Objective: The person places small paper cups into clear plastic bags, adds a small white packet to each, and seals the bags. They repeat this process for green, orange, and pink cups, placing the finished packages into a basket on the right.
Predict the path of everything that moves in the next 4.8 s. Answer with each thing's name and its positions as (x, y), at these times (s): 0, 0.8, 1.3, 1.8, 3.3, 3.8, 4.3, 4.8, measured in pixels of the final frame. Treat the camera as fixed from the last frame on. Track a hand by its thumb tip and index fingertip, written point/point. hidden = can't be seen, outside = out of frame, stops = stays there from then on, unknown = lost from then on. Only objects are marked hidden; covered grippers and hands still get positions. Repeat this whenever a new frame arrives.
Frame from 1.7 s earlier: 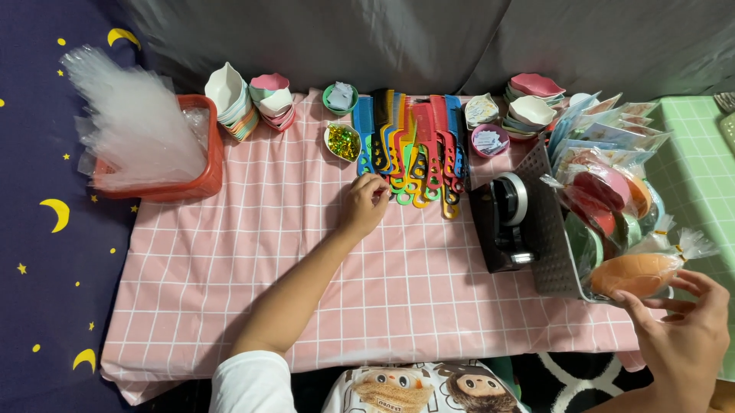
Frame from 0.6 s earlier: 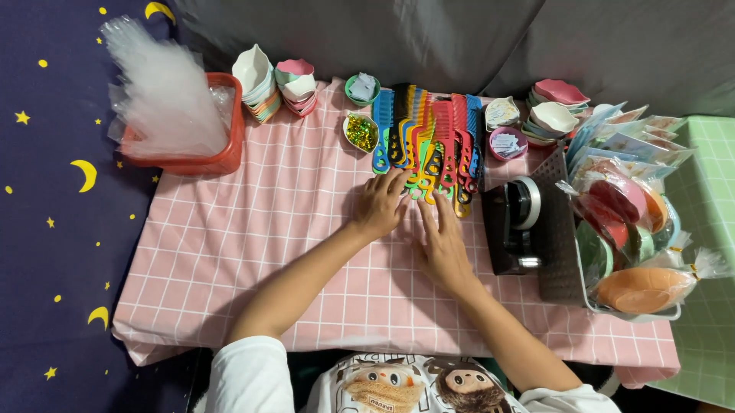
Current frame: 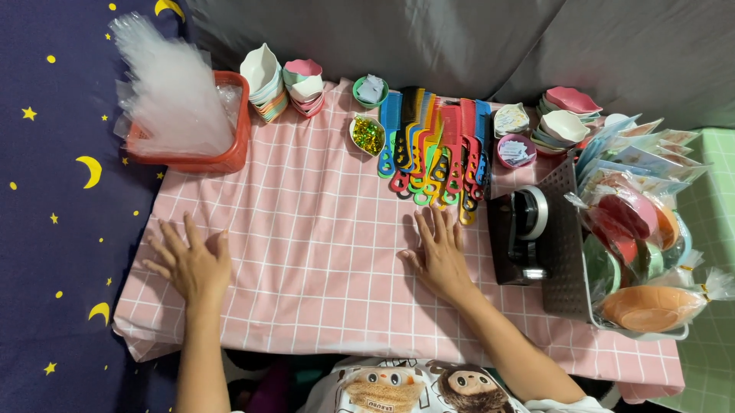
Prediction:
clear plastic bag: hidden hidden hidden (217, 120) (410, 278) (402, 268) stops
left hand: (223, 237)/(185, 217) (191, 204)/(165, 182) (188, 145)/(191, 146) (184, 108)/(195, 111) (412, 233)/(405, 239) (345, 131)/(348, 126) (329, 75)/(324, 69) (315, 33)/(316, 31)
right hand: (400, 254)/(415, 213) (399, 253)/(414, 216) (399, 253)/(413, 217) (402, 253)/(413, 216) (431, 236)/(434, 238) (427, 233)/(430, 232) (426, 233)/(432, 236) (422, 233)/(426, 237)

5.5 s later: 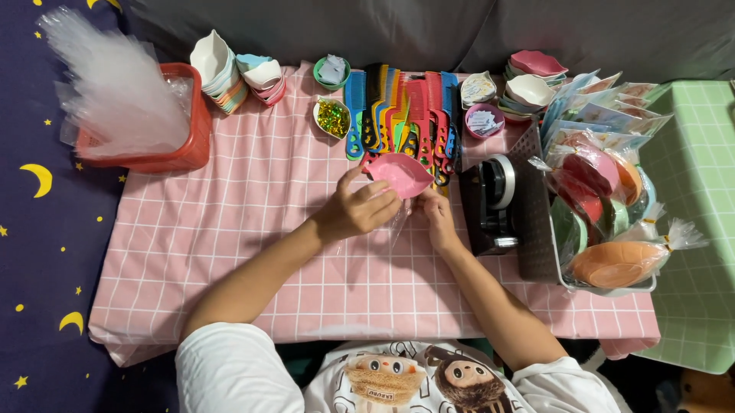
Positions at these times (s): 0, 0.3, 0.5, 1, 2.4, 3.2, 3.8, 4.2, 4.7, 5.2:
clear plastic bag: (390, 229) (387, 234) (393, 243) (397, 240) (379, 236) (363, 228) (359, 220) (340, 196) stops
pink leaf-shaped cup: (400, 174) (417, 191) (430, 189) (445, 183) (394, 178) (381, 180) (375, 185) (336, 159) (331, 158) (327, 156)
left hand: (396, 203)/(397, 202) (399, 219)/(400, 202) (383, 184)/(387, 167) (396, 217)/(397, 211) (377, 206)/(379, 202) (369, 193)/(359, 175) (365, 186)/(361, 164) (323, 160)/(317, 149) (318, 160)/(313, 149) (314, 160)/(311, 149)
right hand: (435, 196)/(400, 196) (431, 186)/(421, 203) (436, 182)/(417, 199) (451, 180)/(438, 188) (404, 166)/(399, 152) (374, 210)/(381, 140) (377, 196)/(380, 147) (398, 170)/(395, 152) (377, 141)/(375, 134) (335, 86)/(332, 83)

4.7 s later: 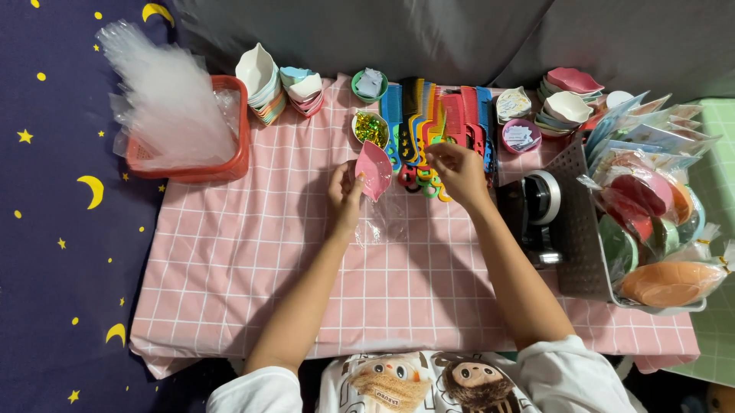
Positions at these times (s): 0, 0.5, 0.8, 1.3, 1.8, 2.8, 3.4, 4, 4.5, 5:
clear plastic bag: (381, 209) (378, 206) (381, 206) (379, 205) (378, 207) (372, 200) (373, 201) (396, 222) stops
pink leaf-shaped cup: (373, 171) (370, 169) (369, 169) (367, 169) (369, 170) (354, 165) (354, 165) (389, 182) (402, 189) (398, 187)
small white paper packet: hidden hidden hidden hidden hidden hidden (376, 110) (422, 136) (402, 162) (395, 187)
green cup of paper packets: (370, 84) (370, 84) (366, 84) (366, 96) (362, 99) (363, 123) stops
left hand: (362, 173)/(356, 162) (358, 172)/(354, 162) (357, 172)/(352, 162) (354, 172)/(349, 162) (358, 173)/(350, 161) (345, 169)/(333, 160) (344, 170)/(331, 159) (378, 182)/(369, 168) (395, 188)/(383, 171) (394, 186)/(378, 169)
right hand: (425, 156)/(423, 149) (376, 99)/(374, 97) (376, 99)/(378, 99) (371, 104)/(376, 106) (350, 113)/(352, 84) (360, 127)/(372, 118) (381, 102)/(381, 101) (424, 134)/(424, 111) (404, 154)/(402, 143) (403, 166)/(393, 148)

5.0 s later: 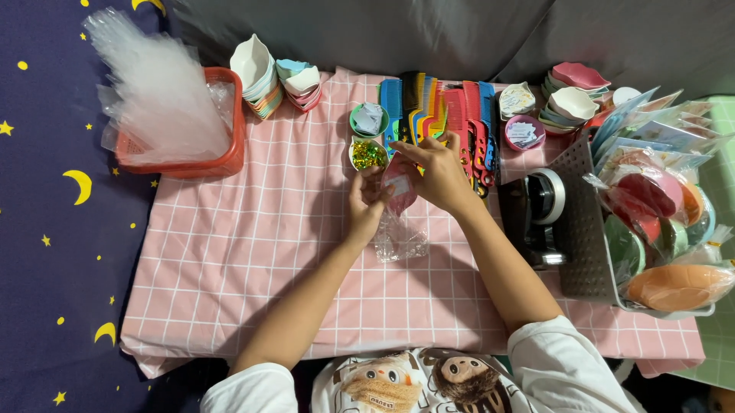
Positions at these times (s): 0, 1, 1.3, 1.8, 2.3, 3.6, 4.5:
clear plastic bag: (401, 218) (385, 207) (389, 197) (393, 187) (393, 190) (384, 191) (387, 207)
pink leaf-shaped cup: (400, 186) (386, 194) (389, 186) (394, 183) (393, 192) (385, 199) (387, 211)
small white paper packet: (396, 186) (384, 199) (385, 192) (388, 186) (388, 194) (385, 204) (394, 216)
left hand: (396, 185)/(379, 168) (375, 174)/(369, 154) (370, 170)/(368, 149) (381, 175)/(383, 161) (386, 178)/(387, 162) (369, 170)/(375, 167) (384, 178)/(387, 174)
right hand: (406, 165)/(395, 146) (400, 201)/(386, 157) (401, 187)/(394, 146) (405, 171)/(401, 149) (397, 167)/(401, 163) (398, 161)/(386, 171) (391, 175)/(387, 188)

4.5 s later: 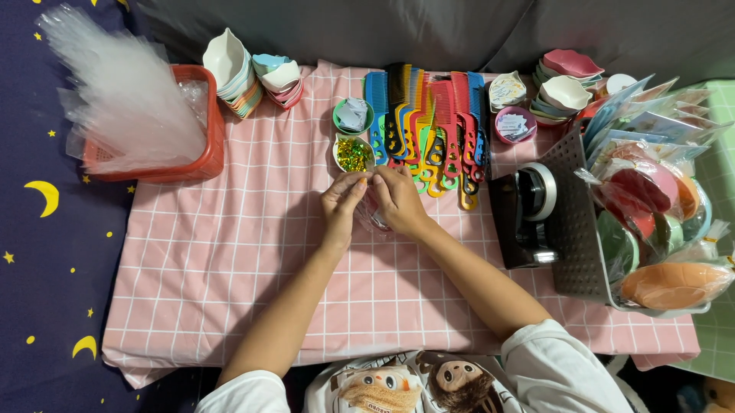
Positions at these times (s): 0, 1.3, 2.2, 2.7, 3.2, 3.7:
clear plastic bag: (372, 209) (375, 209) (385, 216) (391, 237) (388, 255) (374, 280)
pink leaf-shaped cup: (372, 213) hidden (386, 217) (393, 241) (389, 260) (374, 282)
small white paper packet: (379, 218) hidden (388, 220) (391, 255) (386, 273) (367, 293)
left hand: (367, 179)/(371, 175) (362, 178)/(358, 175) (385, 198)/(380, 182) (392, 215)/(398, 213) (389, 232)/(395, 220) (381, 261)/(387, 261)
right hand: (375, 176)/(372, 189) (362, 195)/(369, 196) (363, 187)/(358, 188) (381, 210)/(369, 205) (386, 211)/(370, 198) (360, 152)/(353, 148)

